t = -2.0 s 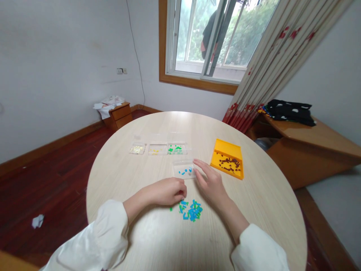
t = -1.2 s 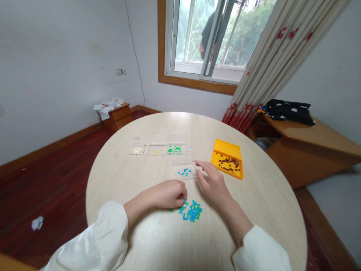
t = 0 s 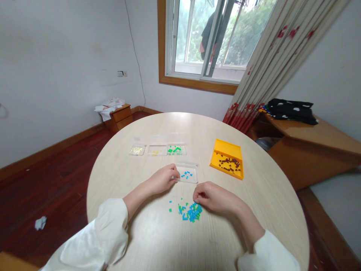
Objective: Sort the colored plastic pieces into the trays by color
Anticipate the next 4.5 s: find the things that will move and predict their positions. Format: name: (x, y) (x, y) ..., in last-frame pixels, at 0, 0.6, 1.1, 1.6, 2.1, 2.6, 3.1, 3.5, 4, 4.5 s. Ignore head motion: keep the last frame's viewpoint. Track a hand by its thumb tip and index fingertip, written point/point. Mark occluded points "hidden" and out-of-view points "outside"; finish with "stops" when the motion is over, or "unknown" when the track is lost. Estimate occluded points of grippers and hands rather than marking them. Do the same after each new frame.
small blue plastic piece: (170, 202) (170, 202) (170, 202) (171, 200) (179, 173) hidden hidden hidden hidden hidden
small blue plastic piece: hidden hidden (189, 199) (189, 199) (189, 199) (189, 199) (189, 196) (190, 195) (198, 167) hidden
left hand: (177, 180)/(180, 181) (180, 190)/(179, 192) (171, 201)/(168, 199) (167, 202)/(170, 203) (178, 173)/(179, 175) (178, 169)/(180, 158) (179, 170)/(180, 165) (179, 170)/(180, 164) (180, 172)/(182, 166) (181, 181)/(181, 184)
right hand: (199, 199)/(196, 206) (199, 202)/(193, 206) (197, 196)/(193, 201) (195, 197)/(190, 202) (194, 198)/(190, 202) (194, 197)/(191, 203) (194, 194)/(192, 202) (196, 196)/(193, 202) (202, 170)/(199, 173) (196, 194)/(193, 199)

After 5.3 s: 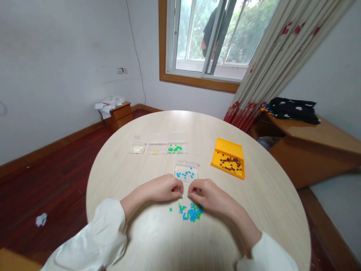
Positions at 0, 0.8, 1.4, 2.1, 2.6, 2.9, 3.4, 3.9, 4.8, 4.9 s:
small green plastic piece: (182, 196) (182, 194) hidden hidden (169, 169) (166, 148) hidden hidden hidden hidden
small green plastic piece: hidden hidden (192, 198) (191, 181) (171, 170) (167, 148) hidden hidden hidden hidden
left hand: (177, 195)/(182, 200) (186, 190)/(184, 194) (181, 199)/(184, 199) (185, 186)/(184, 187) (169, 163)/(177, 162) (162, 138)/(170, 143) (166, 139)/(169, 139) (182, 188)/(182, 191) (188, 210)/(184, 207) (187, 211)/(183, 209)
right hand: (192, 194)/(189, 199) (195, 201)/(195, 205) (199, 199)/(199, 205) (195, 183)/(194, 187) (191, 181)/(186, 180) (191, 182)/(186, 181) (194, 184)/(188, 187) (195, 203)/(189, 205) (197, 176)/(193, 175) (195, 185)/(192, 188)

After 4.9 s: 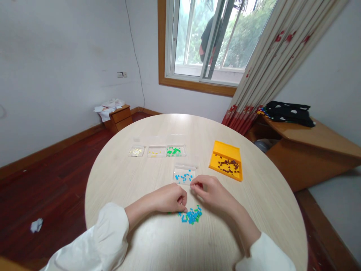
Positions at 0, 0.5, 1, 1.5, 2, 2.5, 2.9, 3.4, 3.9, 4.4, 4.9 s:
small blue plastic piece: hidden hidden hidden hidden hidden (189, 213) (188, 189) (188, 175) hidden hidden hidden
left hand: (186, 212)/(182, 210) (182, 198)/(183, 202) (181, 172)/(182, 169) (183, 195)/(182, 198) (178, 217)/(182, 216) (176, 207)/(181, 212) (174, 213)/(181, 218) (175, 214)/(180, 221) (181, 184)/(184, 184) (178, 172)/(181, 161) (183, 180)/(185, 179)
right hand: (194, 186)/(191, 190) (196, 208)/(193, 211) (194, 200)/(193, 206) (192, 186)/(188, 186) (197, 208)/(191, 214) (197, 212)/(188, 215) (192, 191)/(191, 193) (196, 180)/(192, 179) (198, 209)/(193, 212) (195, 200)/(192, 205) (197, 176)/(194, 174)

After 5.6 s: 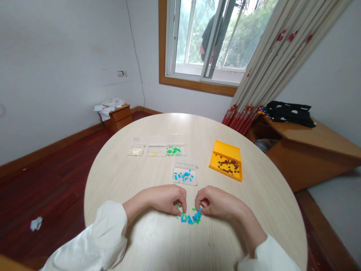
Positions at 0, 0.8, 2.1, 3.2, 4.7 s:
left hand: (179, 216)/(185, 217) (180, 218)/(184, 224) (179, 171)/(182, 165) (189, 200)/(185, 199) (184, 220)/(186, 221)
right hand: (207, 210)/(196, 213) (196, 172)/(193, 169) (198, 181)/(196, 184) (199, 219)/(194, 217) (200, 215)/(199, 219)

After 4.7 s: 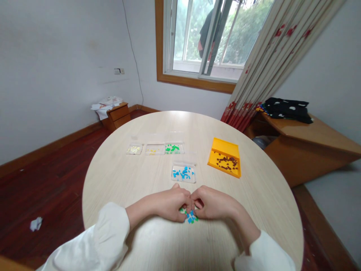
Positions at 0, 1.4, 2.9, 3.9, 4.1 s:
left hand: (184, 217)/(186, 218) (182, 181)/(181, 183) (178, 169)/(180, 159) (190, 227)/(188, 221) (189, 224)/(187, 221)
right hand: (199, 212)/(198, 216) (193, 185)/(187, 189) (196, 168)/(193, 163) (204, 211)/(197, 214) (204, 209)/(199, 213)

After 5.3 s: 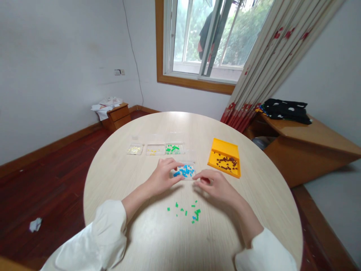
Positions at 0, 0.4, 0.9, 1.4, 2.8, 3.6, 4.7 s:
clear tray for blue pieces: (184, 172) (184, 172) (184, 172) (184, 172) (191, 165) (203, 158) (204, 160)
clear tray for green pieces: (174, 149) (174, 149) (174, 149) (174, 149) (174, 149) (174, 154) (182, 175)
left hand: (183, 178)/(184, 167) (183, 198)/(180, 200) (182, 187)/(179, 191) (180, 175)/(177, 179) (176, 169)/(173, 172) (176, 167)/(178, 159) (180, 185)/(181, 184)
right hand: (196, 182)/(192, 179) (199, 219)/(191, 218) (199, 218)/(194, 222) (201, 169)/(201, 170) (191, 172)/(191, 173) (203, 162)/(203, 163) (199, 199)/(194, 204)

